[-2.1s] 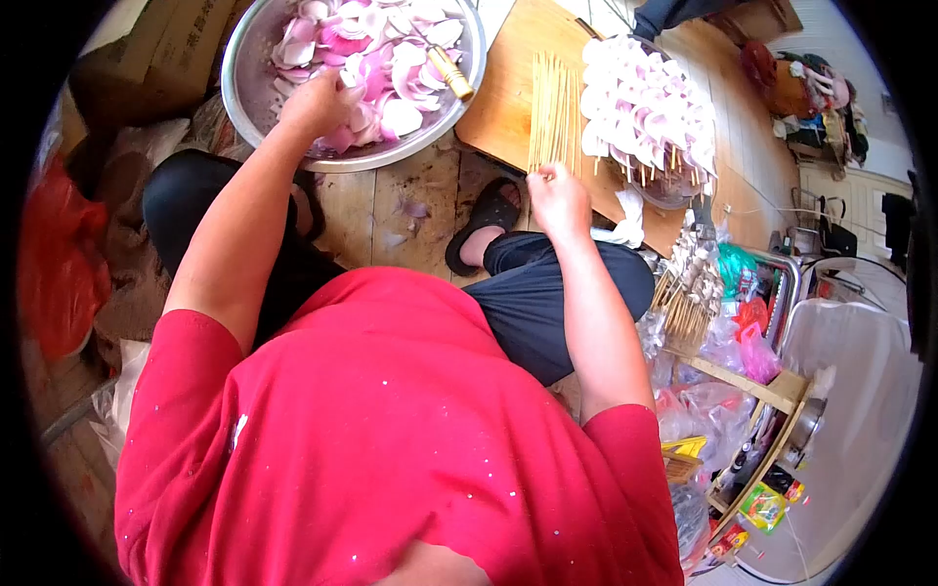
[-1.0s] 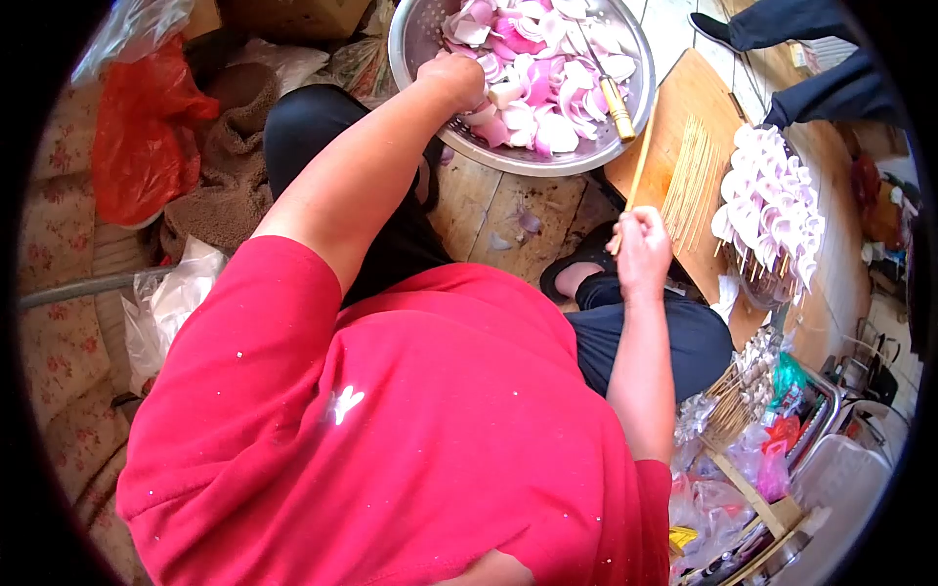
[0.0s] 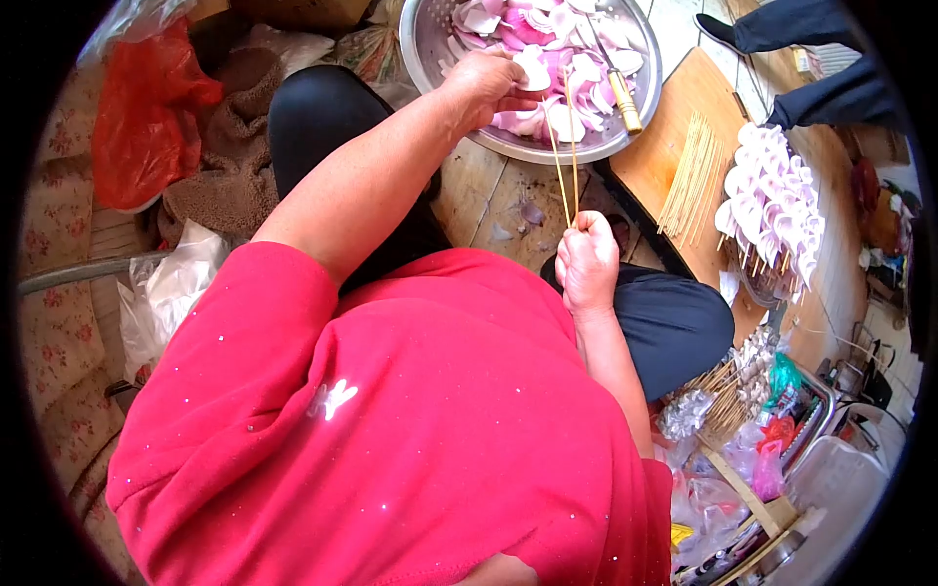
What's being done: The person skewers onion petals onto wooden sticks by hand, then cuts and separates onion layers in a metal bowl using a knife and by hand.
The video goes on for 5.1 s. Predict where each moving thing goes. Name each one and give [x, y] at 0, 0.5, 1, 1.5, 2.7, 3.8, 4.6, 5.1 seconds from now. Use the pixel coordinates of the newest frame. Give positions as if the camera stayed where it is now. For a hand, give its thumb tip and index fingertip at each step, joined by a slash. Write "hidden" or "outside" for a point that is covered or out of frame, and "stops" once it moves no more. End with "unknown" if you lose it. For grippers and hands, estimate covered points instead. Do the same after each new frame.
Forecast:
wooden skewer: [558, 170] [557, 168] [560, 176] [575, 188] [596, 181] [555, 170] [555, 176] [559, 182]
wooden skewer: [573, 155] [575, 157] [589, 172] [612, 181] [621, 179] [590, 182] [593, 182] [602, 185]
white oval onion petal: [531, 72] [540, 85] [553, 106] [576, 181] [592, 216] [565, 222] stops
pale pink onion petal: hidden hidden hidden hidden hidden [534, 71] [541, 93] [561, 176]
left hand: [526, 76]/[527, 64] [538, 91]/[535, 73] [550, 113]/[543, 95] [572, 183]/[569, 168] [511, 112]/[532, 100] [528, 67]/[528, 56] [542, 101]/[541, 77] [557, 187]/[561, 180]
right hand: [567, 230]/[575, 225] [566, 229]/[575, 225] [567, 226]/[568, 213] [580, 214]/[577, 206] [595, 237]/[587, 236] [575, 244]/[567, 243] [572, 247]/[568, 248] [577, 239]/[573, 243]

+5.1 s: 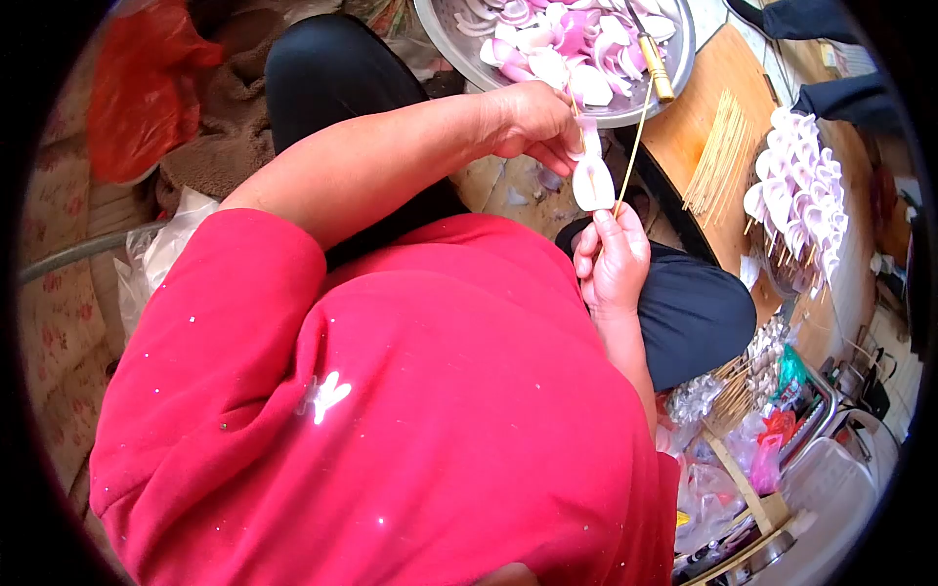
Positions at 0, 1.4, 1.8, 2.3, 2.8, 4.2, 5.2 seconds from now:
wooden skewer: [586, 145] [620, 129] [619, 126] [624, 120] [618, 121] hidden [604, 122]
wooden skewer: [633, 152] [655, 163] [657, 158] [662, 151] [657, 149] hidden [640, 145]
white oval onion petal: [594, 185] [619, 179] [619, 179] [622, 173] [617, 172] hidden [606, 173]
pale pink onion petal: [588, 139] [618, 130] [618, 129] [622, 125] [617, 124] hidden [602, 125]
left hand: [583, 150]/[588, 144] [549, 55]/[554, 40] [498, 36]/[518, 38] outside [523, 15]/[520, 6] [534, 12]/[538, 6] outside
right hand: [604, 209]/[599, 213] [627, 204]/[618, 205] [628, 202]/[619, 205] stops

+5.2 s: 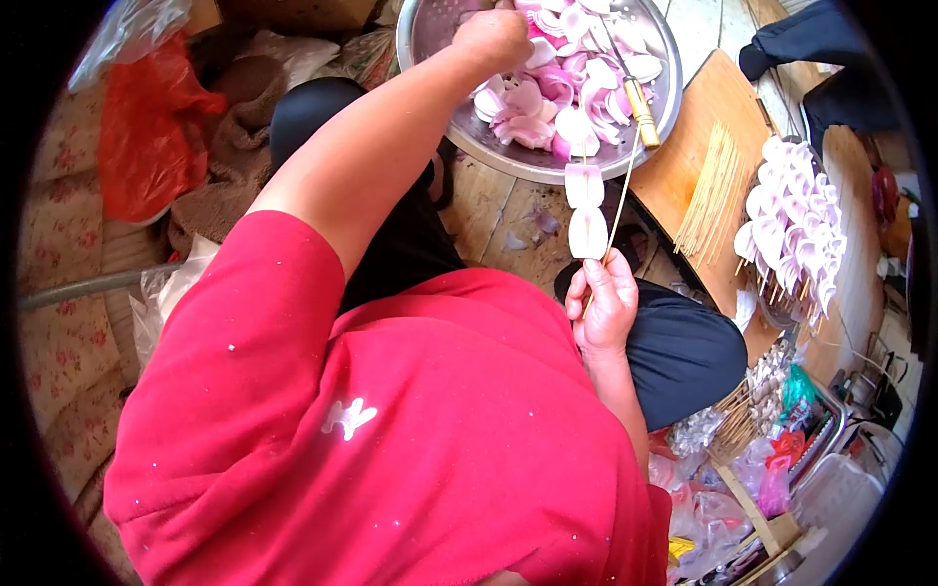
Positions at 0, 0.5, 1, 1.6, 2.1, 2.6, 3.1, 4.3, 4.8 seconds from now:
wooden skewer: [585, 182] [586, 177] [584, 185] [569, 193] [566, 195] [570, 195] [593, 184] [588, 191] [586, 189]
wooden skewer: [621, 202] [625, 191] [624, 195] [611, 203] [600, 207] [605, 206] [627, 199] stops
white oval onion petal: [588, 233] [589, 229] [587, 238] [576, 248] [570, 250] [572, 250] [591, 236] stops
pale pink onion petal: [583, 185] [586, 183] [584, 190] [569, 198] [564, 200] [568, 201] [591, 190] stops
white onion petal: hidden hidden [547, 58] [554, 70] [562, 89] [571, 117] [594, 153] [588, 158] [585, 158]
left hand: [524, 45]/[516, 39] [535, 54]/[535, 38] [545, 58]/[544, 45] [547, 71]/[547, 64] [557, 92]/[555, 78] [566, 116]/[561, 103] [569, 127]/[564, 111] [546, 54]/[538, 33] [522, 87]/[527, 76]
right hand: [593, 256]/[590, 261] [595, 253]/[590, 260] [594, 263]/[590, 267] [582, 272]/[580, 275] [578, 273]/[575, 274] [577, 272]/[573, 275] [596, 261]/[590, 261] stops

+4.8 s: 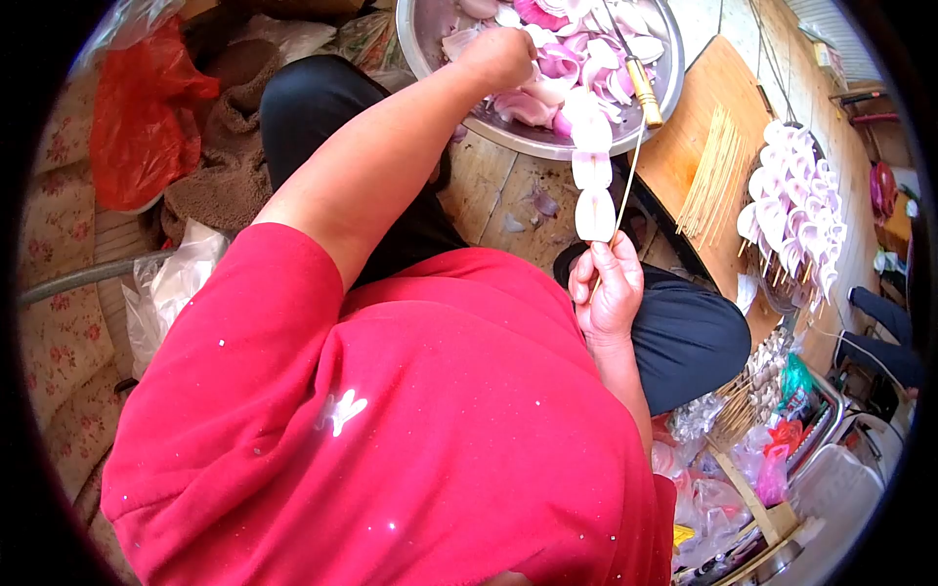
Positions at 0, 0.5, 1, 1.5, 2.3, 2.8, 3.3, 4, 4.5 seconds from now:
wooden skewer: [592, 163] [582, 165] [573, 165] [573, 170] [576, 169] [577, 167] [634, 169] [823, 235] hidden
wooden skewer: [630, 179] [623, 178] [615, 177] [609, 183] [619, 180] [614, 179] [673, 191] hidden hidden
white oval onion petal: [595, 215] [589, 219] [582, 220] [576, 225] [579, 221] [579, 218] [629, 222] [820, 257] hidden
pale pink onion petal: [591, 168] [582, 171] [574, 172] [571, 178] [576, 175] [576, 173] [631, 175] hidden hidden
white onion petal: [591, 132] [580, 128] [571, 130] [571, 135] [576, 136] [578, 133] [638, 135] hidden hidden
white onion petal: hidden [557, 48] [560, 53] [567, 66] [573, 95] [576, 95] [640, 99] hidden hidden
left hand: [524, 64]/[529, 54] [555, 51]/[553, 42] [559, 56]/[556, 50] [564, 70]/[559, 56] [571, 97]/[567, 82] [578, 101]/[573, 85] [590, 82]/[577, 81] [580, 106]/[580, 93] outside
right hand: [602, 239]/[598, 243] [596, 244]/[592, 247] [590, 245]/[585, 245] [581, 248]/[579, 251] [583, 243]/[581, 248] [585, 241]/[581, 243] [634, 251]/[626, 250] [828, 284]/[822, 273] [785, 288]/[774, 270]

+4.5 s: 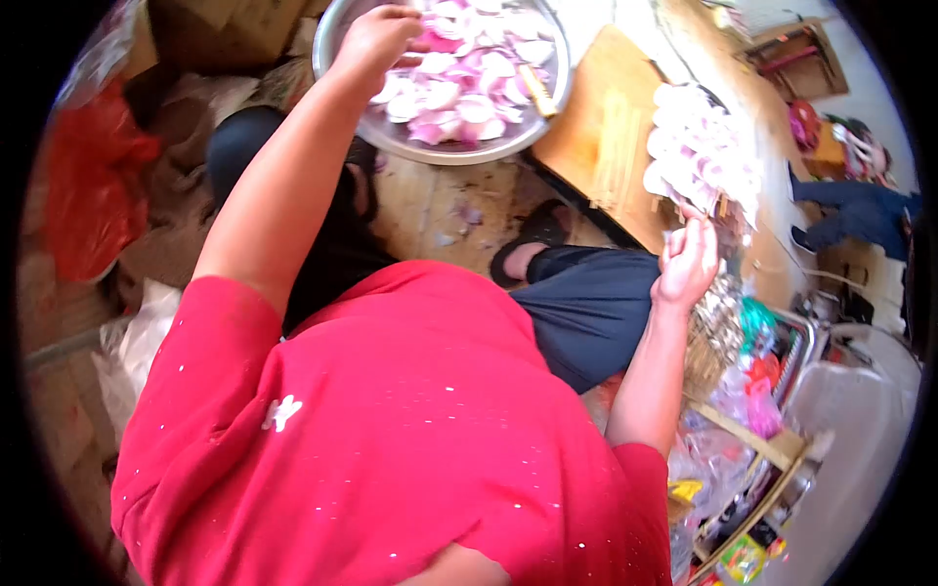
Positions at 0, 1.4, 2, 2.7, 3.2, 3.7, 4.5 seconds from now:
large pale onion layer: hidden outside outside outside outside [481, 0] [491, 8]
wooden-handled knife: [526, 70] [526, 70] [527, 92] [525, 95] [526, 94] [564, 78] [521, 92]
left hand: [421, 22]/[421, 15] outside outside outside outside [468, 2]/outside [485, 7]/[484, 0]
right hand: [698, 219]/[683, 207] [538, 91]/[554, 83] [531, 118]/[551, 113] [584, 143]/[594, 131] [529, 111]/[541, 101] [555, 87]/[543, 86] [508, 107]/[502, 96]

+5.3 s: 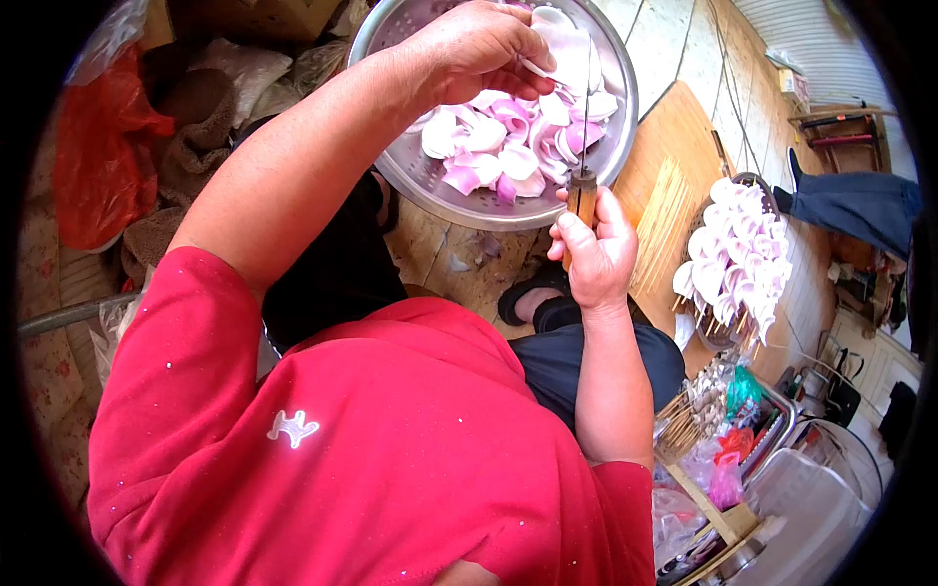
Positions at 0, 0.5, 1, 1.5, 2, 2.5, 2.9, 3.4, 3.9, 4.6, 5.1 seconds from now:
large pale onion layer: [566, 60] [567, 214] [530, 267] [507, 269] [496, 309] [496, 303] [512, 261] [508, 275] [490, 245] [519, 268] [528, 269]
wooden-handled knife: [583, 176] [581, 247] [565, 316] [526, 315] [524, 320] [546, 319] [526, 319] [518, 308] [517, 318] [540, 356] [530, 331]
left hand: [546, 53]/[548, 48] [555, 219]/[563, 210] [526, 270]/[538, 255] [505, 271]/[516, 248] [495, 315]/[508, 295] [502, 323]/[524, 305] [504, 273]/[517, 243] [492, 268]/[508, 252] [484, 241]/[488, 228] [516, 271]/[520, 251] [521, 269]/[532, 247]
right hand: [562, 214]/[564, 195] [553, 284]/[558, 265] [547, 366]/[528, 348] [501, 364]/[501, 349] [498, 371]/[501, 355] [512, 365]/[515, 347] [498, 369]/[500, 353] [494, 362]/[496, 348] [497, 368]/[499, 353] [517, 400]/[517, 387] [502, 380]/[502, 363]

